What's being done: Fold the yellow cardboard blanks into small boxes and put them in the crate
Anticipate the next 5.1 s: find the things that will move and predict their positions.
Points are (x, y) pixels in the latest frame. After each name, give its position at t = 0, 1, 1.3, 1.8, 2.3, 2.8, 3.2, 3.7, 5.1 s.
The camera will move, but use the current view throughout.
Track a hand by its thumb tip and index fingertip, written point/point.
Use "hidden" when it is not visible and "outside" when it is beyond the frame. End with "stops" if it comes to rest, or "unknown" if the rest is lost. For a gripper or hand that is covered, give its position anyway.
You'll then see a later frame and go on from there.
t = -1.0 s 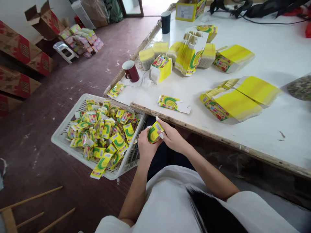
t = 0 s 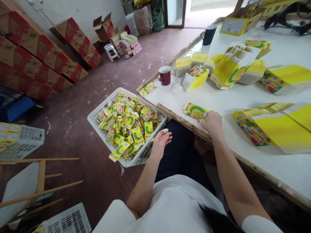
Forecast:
yellow cardboard box: (197, 112) (178, 137) (185, 138) (191, 140) (187, 145) (182, 144) (179, 136) (136, 118) (136, 118)
yellow cardboard box: hidden (200, 114) (200, 114) (200, 114) (200, 114) (200, 114) (200, 114) (198, 110) (176, 139)
left hand: (168, 132)/(168, 130) (170, 133)/(169, 132) (192, 156)/(181, 132) (198, 153)/(187, 133) (192, 156)/(185, 135) (182, 153)/(179, 132) (180, 143)/(170, 126) (163, 130)/(149, 123) (182, 150)/(167, 122)
right hand: (199, 119)/(206, 115) (187, 139)/(184, 137) (190, 143)/(184, 147) (193, 141)/(188, 133) (185, 151)/(184, 136) (190, 149)/(182, 146) (185, 146)/(191, 131) (198, 118)/(203, 115) (191, 140)/(187, 145)

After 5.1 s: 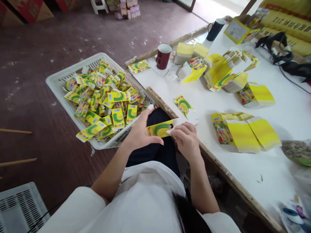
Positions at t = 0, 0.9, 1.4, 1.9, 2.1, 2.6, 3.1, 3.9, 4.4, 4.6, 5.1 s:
yellow cardboard box: (161, 129) (167, 130) (164, 130) (163, 131) (164, 130) (128, 103) (129, 111) stops
yellow cardboard box: (185, 108) (185, 108) (185, 108) (185, 108) (185, 108) (185, 106) (184, 104) (156, 123) (162, 128) (166, 131) (171, 134)
left hand: (165, 141)/(156, 110) (161, 137)/(162, 121) (159, 138)/(162, 122) (159, 137)/(162, 121) (161, 138)/(163, 122) (148, 117)/(124, 99) (159, 126)/(150, 112) (156, 127)/(157, 120) (163, 137)/(151, 107) (166, 144)/(165, 125) (167, 140)/(169, 126)
right hand: (175, 132)/(169, 136) (171, 132)/(170, 120) (167, 138)/(165, 133) (168, 136)/(165, 133) (166, 136)/(167, 127) (185, 114)/(188, 114) (183, 112)/(189, 109) (157, 133)/(162, 128) (173, 131)/(167, 134) (169, 134)/(172, 124) (172, 129)/(172, 117)

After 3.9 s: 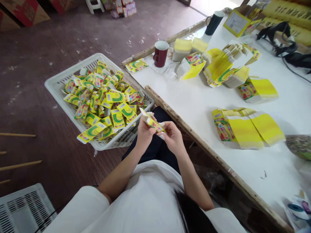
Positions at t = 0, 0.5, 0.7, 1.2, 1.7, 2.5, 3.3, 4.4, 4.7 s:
yellow cardboard box: (154, 123) (160, 127) (164, 130) (169, 133) (165, 130) (152, 123) (122, 112) hidden hidden
left hand: (154, 127)/(156, 119) (162, 136)/(149, 106) (166, 143)/(164, 124) (167, 139)/(167, 125) (161, 137)/(161, 123) (150, 132)/(144, 113) (105, 135)/(98, 126) (97, 77)/(86, 72) (111, 79)/(107, 75)
right hand: (156, 132)/(161, 127) (172, 130)/(166, 133) (168, 133)/(171, 123) (171, 128)/(171, 116) (169, 132)/(166, 120) (157, 123)/(161, 112) (130, 115)/(128, 107) (134, 113)/(132, 110) (134, 113)/(132, 110)

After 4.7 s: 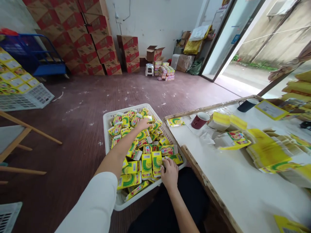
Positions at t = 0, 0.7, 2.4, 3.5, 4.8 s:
white plastic crate of yellow boxes: (141, 153) (141, 153) (136, 156) (143, 143) (133, 143)
left hand: (152, 124)/(149, 120) (156, 126)/(157, 119) (111, 159)/(104, 152) (114, 164)/(107, 154) (95, 157)/(93, 155)
right hand: (164, 166)/(162, 161) (163, 166)/(162, 161) (169, 165)/(178, 157) (164, 173)/(174, 165) (157, 174)/(163, 167)

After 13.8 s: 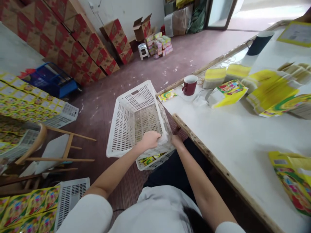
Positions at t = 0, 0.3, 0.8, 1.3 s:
left hand: (155, 142)/(158, 142) (162, 145)/(163, 142) (118, 143)/(115, 142) (121, 154)/(119, 155)
right hand: (167, 135)/(168, 132) (169, 130)/(168, 129) (164, 135)/(165, 129) (171, 132)/(172, 127)

